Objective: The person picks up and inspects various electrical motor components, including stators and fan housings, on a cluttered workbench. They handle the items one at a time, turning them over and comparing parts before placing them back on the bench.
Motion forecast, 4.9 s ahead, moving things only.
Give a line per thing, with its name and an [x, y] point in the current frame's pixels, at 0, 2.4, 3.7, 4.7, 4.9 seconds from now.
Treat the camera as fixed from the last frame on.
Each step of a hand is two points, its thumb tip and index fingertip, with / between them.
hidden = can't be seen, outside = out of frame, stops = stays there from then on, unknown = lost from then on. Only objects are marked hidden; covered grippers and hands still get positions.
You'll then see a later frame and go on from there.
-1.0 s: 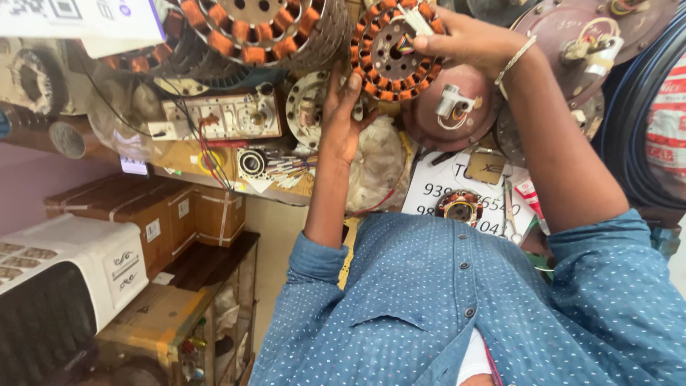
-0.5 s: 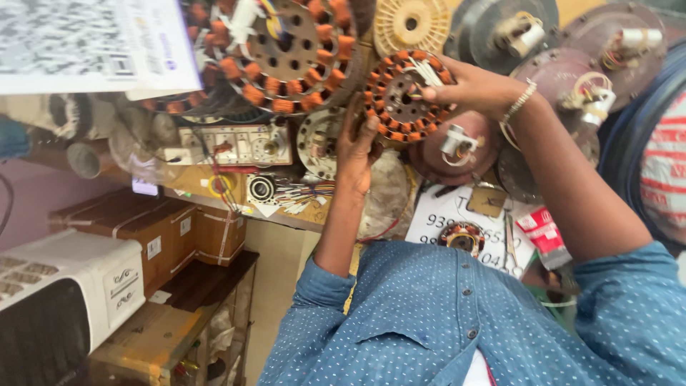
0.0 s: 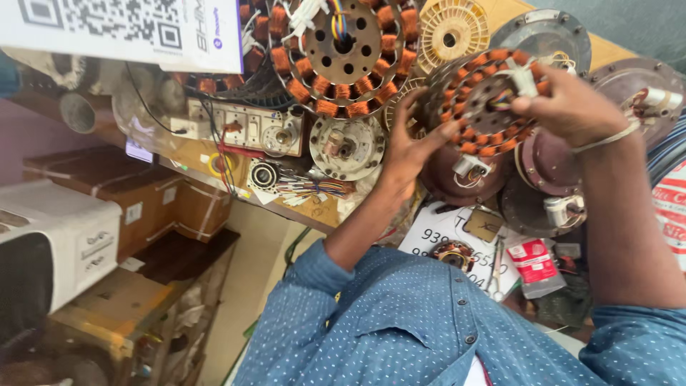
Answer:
short stack of copper-wound stators: [485, 103] [480, 49] [443, 133] [439, 124] [442, 121]
left hand: [451, 131]/[423, 93] [452, 60]/[426, 39] [411, 147]/[397, 127] [431, 169]/[388, 137] [429, 161]/[385, 129]
right hand: [512, 106]/[502, 66] [517, 40]/[504, 42] [467, 117]/[457, 105] [464, 154]/[466, 115] [460, 146]/[456, 112]

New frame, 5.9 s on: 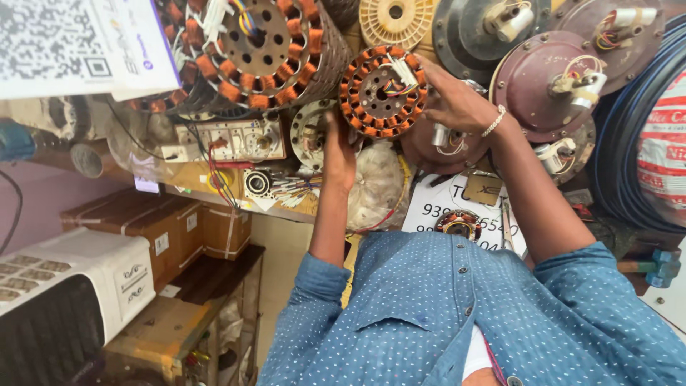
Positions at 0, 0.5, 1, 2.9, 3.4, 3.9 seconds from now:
short stack of copper-wound stators: [383, 92] [372, 84] [372, 84] [388, 90] [388, 92] [376, 80]
beige plastic spool: [396, 16] [435, 9] [474, 3] [500, 200] stops
left hand: [327, 118]/[339, 102] [311, 149]/[336, 143] [290, 153]/[319, 149] [389, 132]/[332, 95] [387, 131]/[334, 101] [322, 113]/[322, 93]

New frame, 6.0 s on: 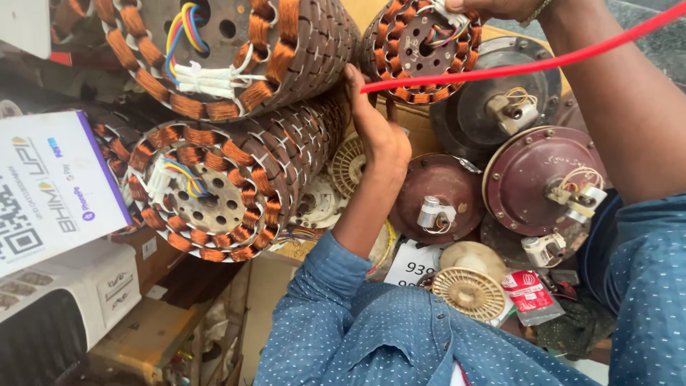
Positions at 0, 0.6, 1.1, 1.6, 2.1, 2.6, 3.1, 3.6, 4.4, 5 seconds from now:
short stack of copper-wound stators: [421, 47] [401, 73] [392, 72] [396, 91] [389, 102] [381, 114] [372, 126] [361, 113] stops
left hand: [347, 78]/[353, 69] [348, 93]/[363, 79] [335, 96]/[359, 77] [337, 110]/[357, 92] [352, 257]/[365, 246] [336, 256]/[366, 253] [337, 252]/[365, 252] [166, 319]/[180, 310] [130, 326]/[106, 269] [47, 356]/[67, 327]

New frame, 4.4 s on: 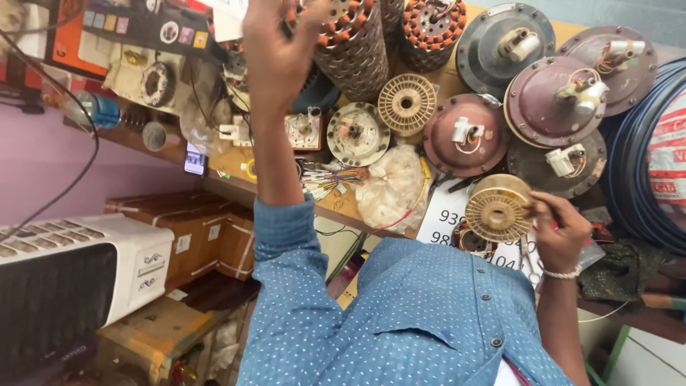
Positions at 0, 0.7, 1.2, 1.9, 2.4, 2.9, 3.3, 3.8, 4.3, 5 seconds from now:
left hand: [328, 9]/outside [249, 52]/[257, 51] outside [373, 38]/outside [371, 31]/outside [380, 27]/outside [216, 82]/[175, 76] [164, 146]/[162, 144] [220, 90]/[205, 84] [242, 54]/[202, 44]
right hand: [538, 201]/[534, 197] [569, 201]/[562, 198] [564, 200]/[558, 196] [544, 204]/[541, 196] [550, 210]/[546, 202] [551, 214]/[546, 206] [559, 206]/[553, 200] [545, 206]/[539, 201] [532, 206]/[528, 201] [521, 190]/[517, 183]

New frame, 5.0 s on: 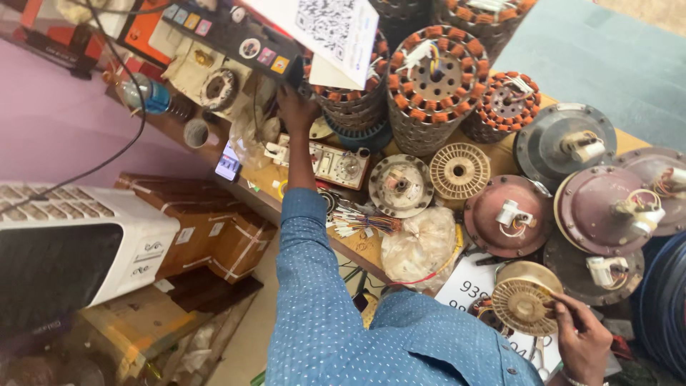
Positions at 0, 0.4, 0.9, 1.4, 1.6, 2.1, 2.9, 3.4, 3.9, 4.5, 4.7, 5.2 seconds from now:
small stator with white insulation: hidden hidden [303, 90] [265, 122] [275, 110] [282, 110] [542, 112] [530, 97] [519, 97] [518, 96] [518, 94] [526, 93]
left hand: [317, 92]/[284, 73] [320, 76]/[277, 70] [323, 98]/[288, 83] [273, 110]/[269, 106] [280, 100]/[277, 104] [292, 107]/[282, 108] [554, 140]/[544, 79] [544, 113]/[528, 69] [510, 118]/[529, 81] [503, 123]/[534, 73] [509, 119]/[526, 70] [527, 118]/[536, 75]
right hand: [559, 305]/[556, 296] [573, 304]/[568, 298] [581, 306]/[577, 303] [562, 296]/[555, 292] [565, 301]/[557, 297] [568, 312]/[559, 307] [624, 351]/[620, 345] [643, 360]/[638, 354] [617, 341]/[616, 336] [617, 339]/[616, 335] [632, 345]/[629, 339] [620, 345]/[618, 339]

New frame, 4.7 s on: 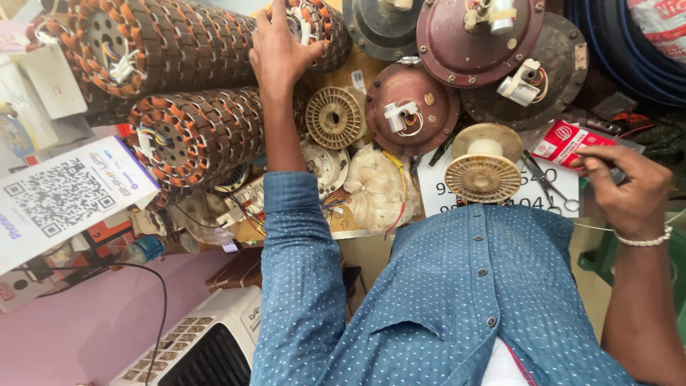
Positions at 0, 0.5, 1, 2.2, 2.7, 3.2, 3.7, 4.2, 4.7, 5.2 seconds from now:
small stator with white insulation: [297, 27] [301, 20] [301, 10] [294, 38] [292, 29] [294, 31] [298, 31] hidden hidden hidden
left hand: [321, 46]/outside [331, 30]/outside [309, 2]/outside [313, 44]/[285, 34] [328, 40]/[275, 10] [322, 52]/[282, 1] [320, 66]/[295, 5] [320, 41]/[296, 29] [216, 224]/[208, 221] unknown
right hand: [588, 153]/[583, 149] [586, 154]/[581, 150] [593, 157]/[589, 154] [596, 165]/[591, 157] [597, 170]/[590, 167] [599, 178]/[594, 173] [592, 171]/[589, 168] [595, 163]/[589, 157] [598, 144]/[589, 139] [551, 166]/[545, 162]

